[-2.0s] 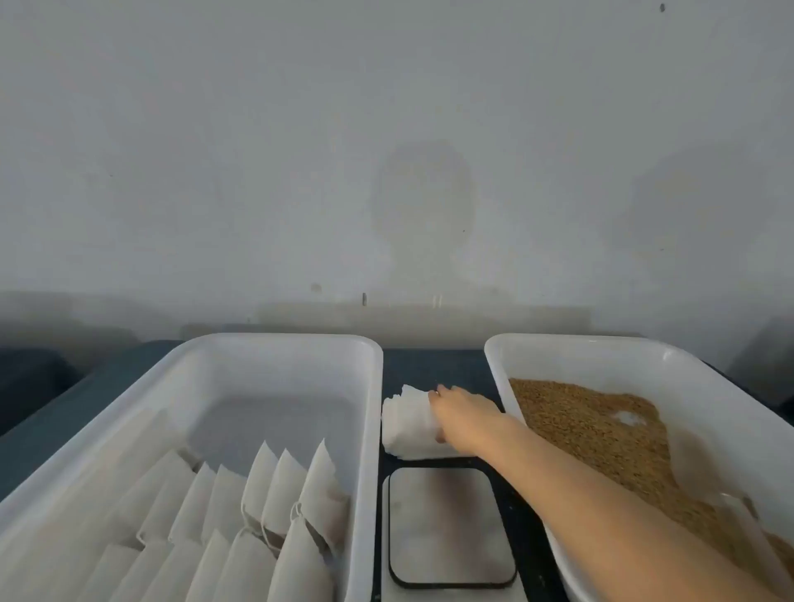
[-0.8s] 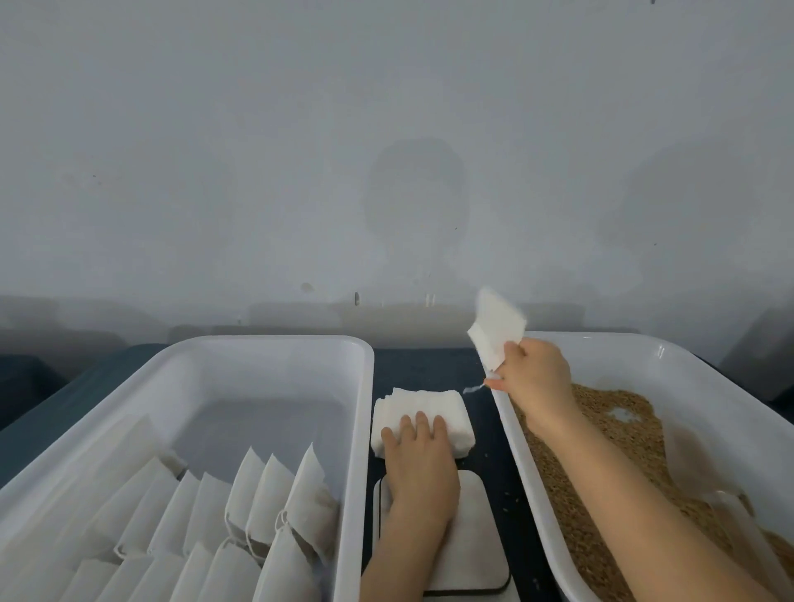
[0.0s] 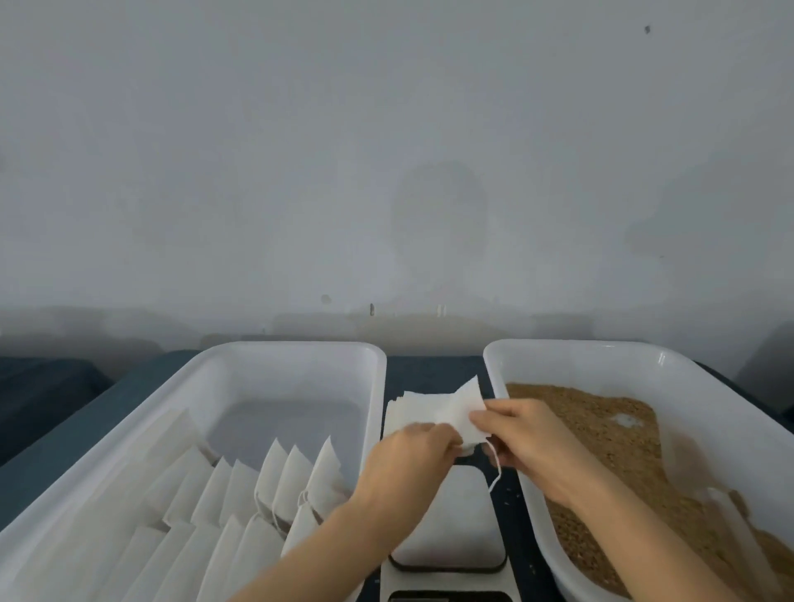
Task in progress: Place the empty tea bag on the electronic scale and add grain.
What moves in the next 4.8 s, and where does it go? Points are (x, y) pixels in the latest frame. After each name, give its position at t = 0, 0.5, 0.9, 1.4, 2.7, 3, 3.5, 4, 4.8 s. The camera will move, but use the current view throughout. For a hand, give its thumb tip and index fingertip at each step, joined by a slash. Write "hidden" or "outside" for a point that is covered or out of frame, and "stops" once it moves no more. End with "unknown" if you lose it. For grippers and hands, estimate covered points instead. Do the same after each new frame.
white drawstring tea bag: (457, 413) (446, 439) (445, 453) (450, 470) (450, 452) (456, 452) (449, 424) (452, 441) (455, 464)
left hand: (465, 436)/(461, 437) (444, 416)/(435, 439) (462, 462)/(445, 464) (453, 449)/(449, 459) (441, 431)/(435, 447) (455, 440)/(444, 453) (417, 414)/(409, 391) (481, 470)/(444, 378) (488, 491)/(459, 424)
right hand: (468, 413)/(460, 428) (446, 421)/(440, 425) (445, 437)/(434, 458) (436, 431)/(434, 453) (466, 437)/(438, 439) (474, 432)/(450, 435) (474, 420)/(463, 408) (469, 433)/(467, 435) (448, 452)/(449, 448)

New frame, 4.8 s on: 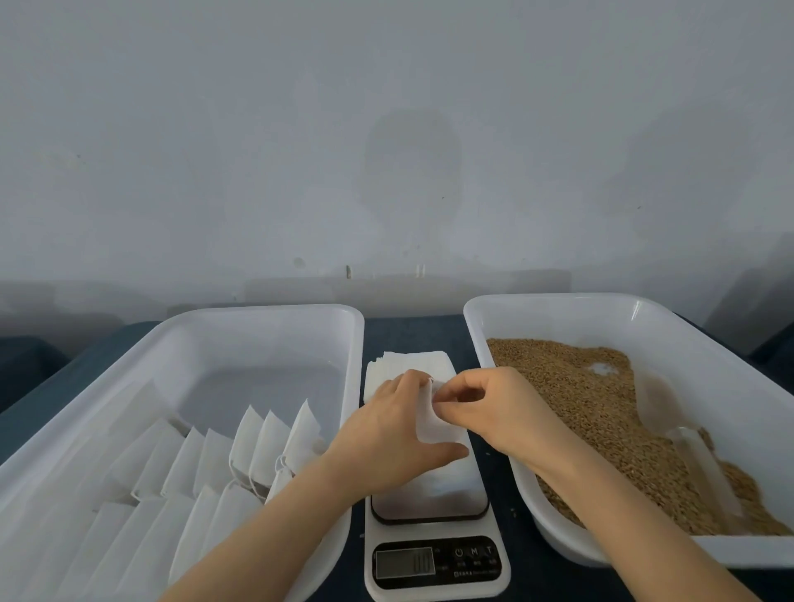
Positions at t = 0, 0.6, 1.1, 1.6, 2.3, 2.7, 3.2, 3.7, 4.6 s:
white drawstring tea bag: (437, 420) (431, 418) (431, 421) (431, 424) (430, 424) (431, 424) (438, 432) (436, 434) (416, 452)
clear plastic scoop: (672, 423) (672, 423) (675, 419) (616, 391) (589, 397) (597, 398) (534, 377) (515, 380) (495, 397)
left hand: (470, 443)/(440, 379) (449, 427)/(432, 392) (449, 428)/(430, 396) (450, 429)/(432, 394) (449, 427)/(429, 394) (449, 425)/(428, 393) (446, 425)/(429, 389) (436, 403)/(430, 389) (424, 383)/(427, 386)
right hand: (429, 408)/(430, 404) (608, 349)/(607, 365) (671, 427)/(695, 411) (623, 410)/(637, 381) (613, 403)/(614, 393) (632, 398)/(621, 380) (579, 373)/(558, 352) (562, 370)/(540, 350) (537, 386)/(512, 360)

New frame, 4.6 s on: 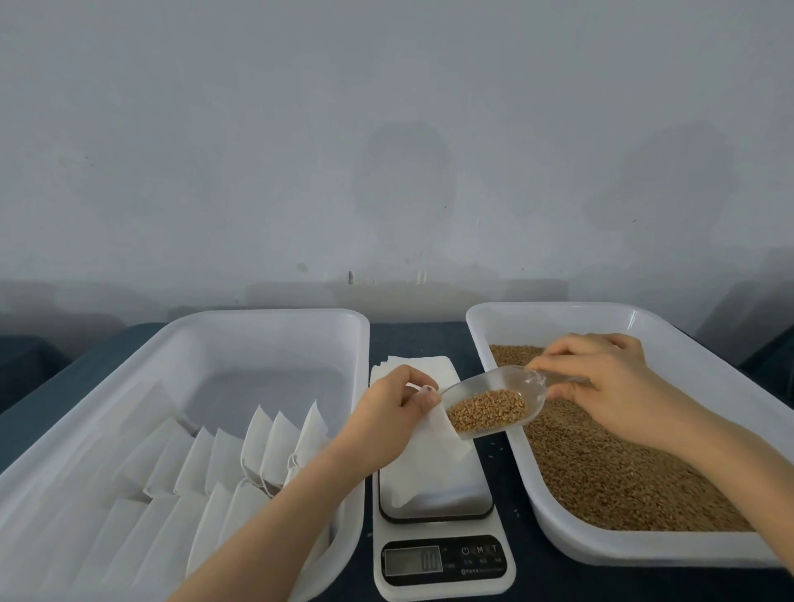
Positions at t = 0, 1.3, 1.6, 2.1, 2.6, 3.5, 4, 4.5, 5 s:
white drawstring tea bag: (424, 452) (442, 455) (438, 462) (430, 455) (430, 440) stops
clear plastic scoop: (509, 396) (512, 387) (511, 385) (492, 377) (470, 363) (588, 355) (581, 390) (580, 400) (578, 399)
left hand: (432, 385)/(435, 388) (493, 451)/(476, 384) (494, 437)/(460, 402) (477, 436)/(454, 387) (464, 422)/(440, 387) stops
right hand: (541, 389)/(517, 364) (533, 364)/(511, 346) (529, 359)/(508, 341) (502, 348)/(489, 342) (504, 322)/(482, 332) (606, 378)/(622, 366) (626, 402)/(605, 379) (602, 397)/(597, 379) (605, 392)/(607, 378)

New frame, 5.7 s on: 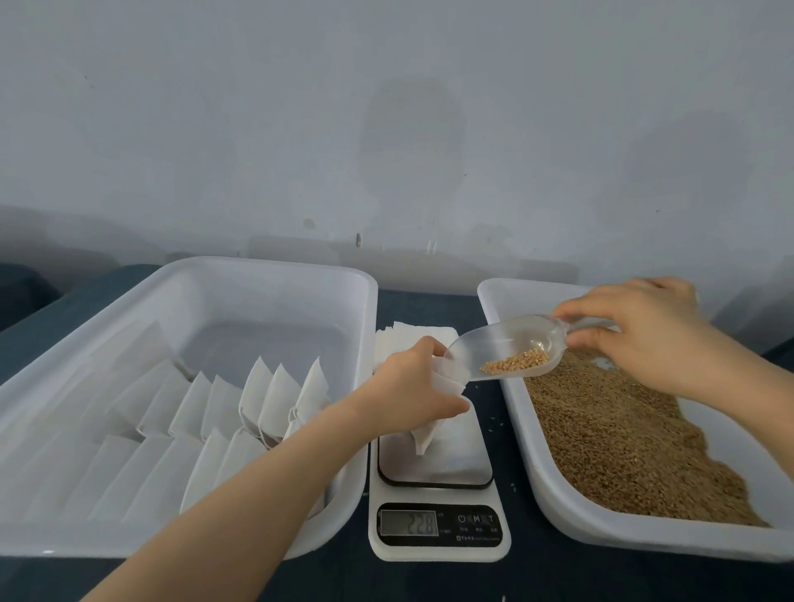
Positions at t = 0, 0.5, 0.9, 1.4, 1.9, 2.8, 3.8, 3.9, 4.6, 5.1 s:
white drawstring tea bag: (434, 407) (429, 408) (428, 410) (433, 405) (438, 406) (457, 400) (446, 405) stops
clear plastic scoop: (524, 344) (508, 341) (509, 348) (586, 363) (608, 385) (618, 393) stops
left hand: (466, 397)/(449, 353) (467, 397)/(452, 358) (465, 395)/(452, 360) (464, 391)/(452, 359) (468, 394)/(452, 359) (439, 387)/(420, 379) (437, 390)/(428, 386) stops
right hand: (560, 325)/(544, 304) (544, 320)/(528, 308) (546, 327)/(530, 311) (618, 374)/(617, 358) (611, 374)/(607, 349) (464, 363)/(451, 337) (466, 383)/(453, 355) (465, 383)/(452, 354) (463, 385)/(453, 354) (450, 401)/(444, 373)

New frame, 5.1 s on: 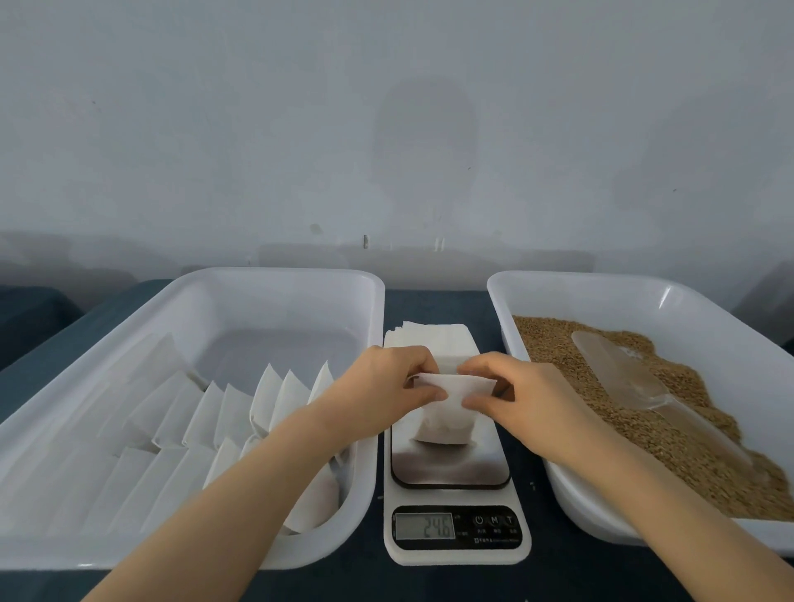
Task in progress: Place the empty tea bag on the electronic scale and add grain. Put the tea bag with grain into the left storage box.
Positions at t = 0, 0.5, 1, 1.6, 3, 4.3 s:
white drawstring tea bag: (449, 408) (444, 418) (258, 309) (191, 362) stops
left hand: (443, 388)/(433, 385) (452, 392)/(451, 392) (251, 300)/(249, 321) (182, 367)/(164, 360) (429, 332)/(445, 320) (435, 358)/(454, 348)
right hand: (461, 400)/(453, 371) (455, 403)/(456, 395) (462, 396)/(453, 382) (463, 398)/(454, 387) (468, 387)/(453, 380) (487, 329)/(476, 324)

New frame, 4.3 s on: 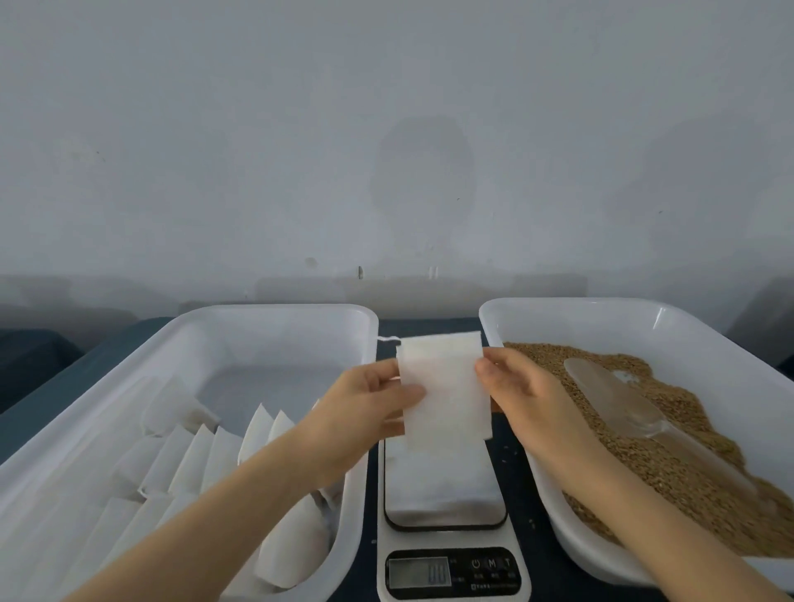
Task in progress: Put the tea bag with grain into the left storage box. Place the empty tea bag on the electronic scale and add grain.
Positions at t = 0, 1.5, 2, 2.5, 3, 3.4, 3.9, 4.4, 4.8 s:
clear plastic scoop: (630, 412) (630, 412) (630, 412) (630, 412) (630, 412) (630, 412) (630, 412) (620, 406) (617, 386)
white drawstring tea bag: (444, 389) (438, 414) (445, 420) (446, 400) (442, 386) (453, 412) (449, 421) (451, 430) (453, 433)
left hand: (423, 394)/(442, 383) (446, 408)/(450, 422) (441, 416)/(438, 429) (455, 408)/(459, 411) (395, 365)/(404, 389) (482, 447)/(459, 352) (468, 454)/(448, 396) (475, 465)/(447, 404) (475, 467)/(448, 407)
right hand: (472, 363)/(462, 358) (430, 429)/(442, 427) (457, 408)/(454, 404) (463, 403)/(457, 420) (461, 378)/(457, 390) (461, 409)/(448, 418) (580, 339)/(566, 333) (639, 415)/(656, 433) (627, 406)/(651, 405)

